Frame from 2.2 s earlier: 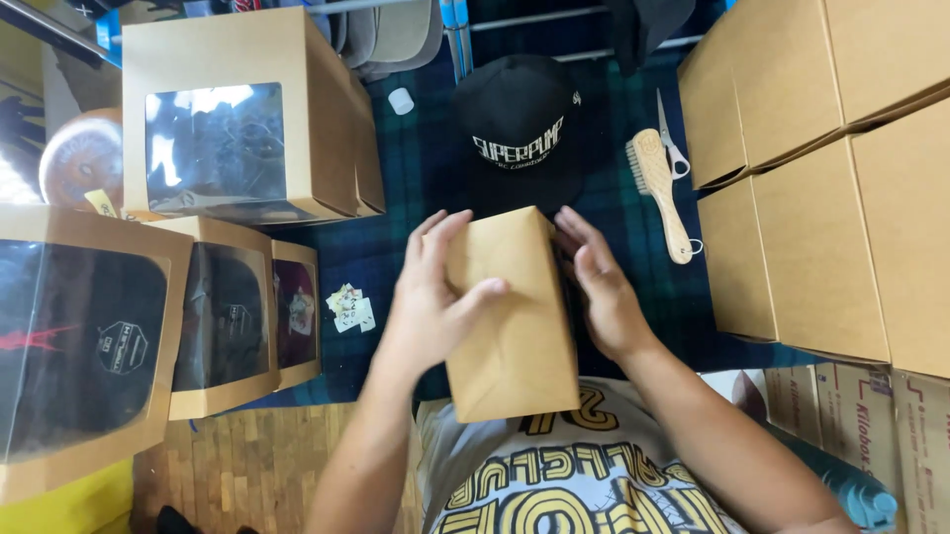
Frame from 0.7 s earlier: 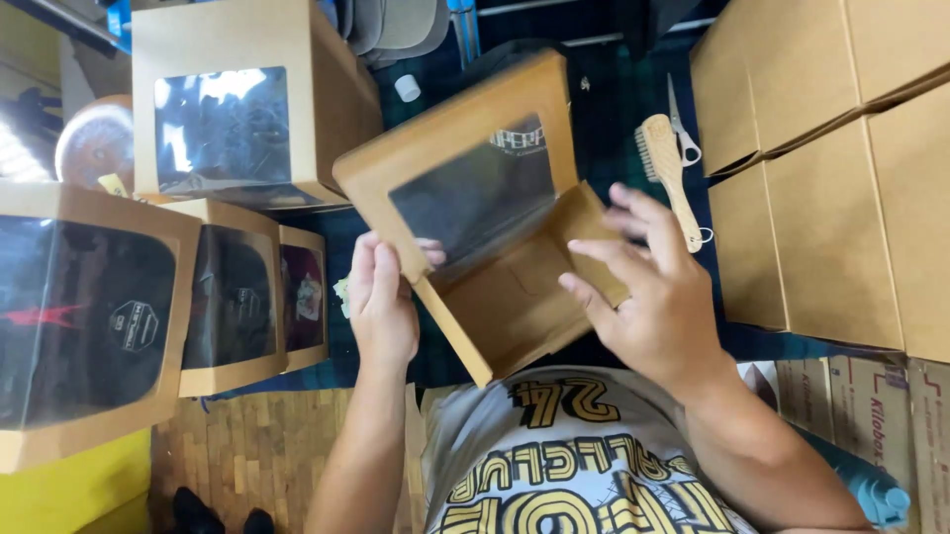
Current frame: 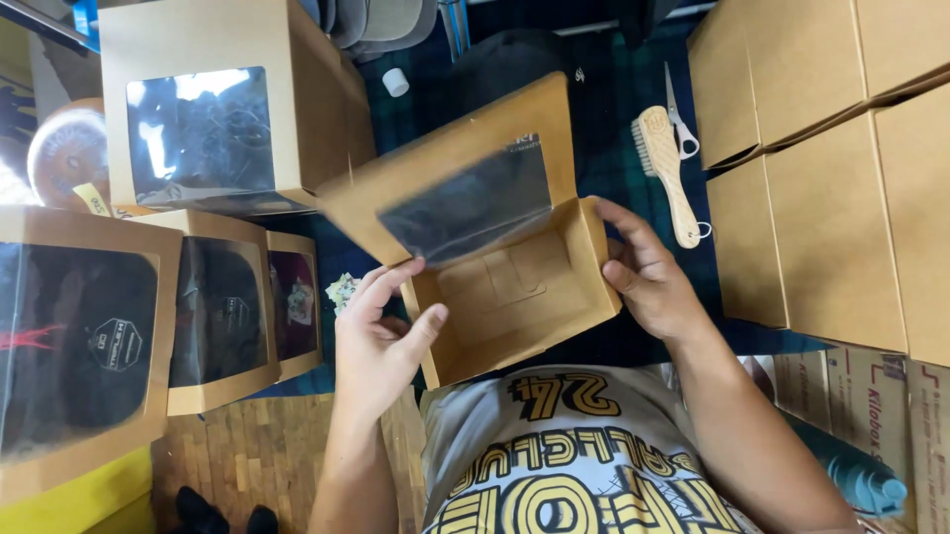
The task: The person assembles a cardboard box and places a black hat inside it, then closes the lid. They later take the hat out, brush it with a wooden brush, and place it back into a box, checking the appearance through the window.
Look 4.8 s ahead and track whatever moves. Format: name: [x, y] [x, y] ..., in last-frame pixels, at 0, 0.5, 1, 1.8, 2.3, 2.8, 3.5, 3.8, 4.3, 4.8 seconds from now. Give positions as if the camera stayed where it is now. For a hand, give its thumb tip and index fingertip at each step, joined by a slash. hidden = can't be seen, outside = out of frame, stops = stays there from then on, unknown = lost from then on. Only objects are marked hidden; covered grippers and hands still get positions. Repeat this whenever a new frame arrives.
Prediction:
brown cardboard box with clear window: [490, 252] [510, 275] [495, 263] [402, 288] [402, 281] [492, 252] [529, 253] [545, 256] [543, 264] [543, 249]
black SUPERPUMP cap: [509, 101] [509, 101] [509, 101] [530, 105] [586, 179] [713, 146] [529, 265] [519, 287] [525, 285] [536, 285]
left hand: [441, 310]/[423, 265] [420, 303]/[426, 258] [394, 283]/[406, 250] [319, 348]/[310, 298] [313, 341]/[306, 287] [386, 274]/[392, 217] [440, 300]/[442, 267] [447, 291]/[467, 242] [453, 258]/[459, 214] [399, 266]/[436, 209]
right hand: [606, 263]/[609, 208] [579, 277]/[611, 242] [589, 274]/[592, 226] [535, 189]/[535, 166] [574, 239]/[582, 226] [847, 286]/[858, 264] [611, 289]/[605, 270] [576, 317]/[538, 310] [548, 320]/[538, 302] [683, 292]/[685, 283]

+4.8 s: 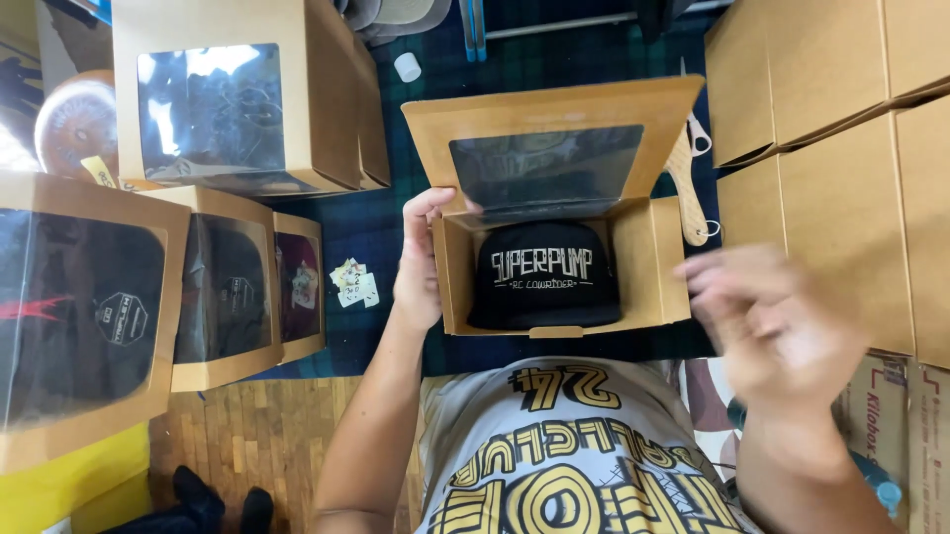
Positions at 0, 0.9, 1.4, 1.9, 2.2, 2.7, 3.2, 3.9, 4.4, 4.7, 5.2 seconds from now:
brown cardboard box with clear window: [552, 237] [560, 212] [563, 196] [552, 195] [554, 210] [550, 209] [554, 208] [555, 205] [534, 146] [528, 153] [533, 154]
black SUPERPUMP cap: [545, 273] [552, 218] [553, 199] [547, 197] [546, 209] [543, 208] [551, 208] [552, 208] [529, 168] stops
left hand: [407, 250]/[446, 194] [474, 186]/[472, 147] [448, 257]/[437, 186] [483, 245]/[463, 223] [475, 271]/[469, 251] [531, 283]/[523, 271] [542, 275]/[552, 280] [514, 259]/[452, 225] [491, 263]/[445, 211] [442, 209]/[427, 174] [486, 248]/[465, 197]
right hand: [693, 283]/[695, 274] [630, 169]/[656, 125] [633, 241]/[640, 212] [634, 229]/[636, 219] [635, 251]/[634, 244] [642, 265]/[634, 261] [646, 262]/[646, 254] [625, 256]/[675, 237] [587, 268]/[619, 203] [612, 223]/[628, 174] [608, 197]/[610, 153]

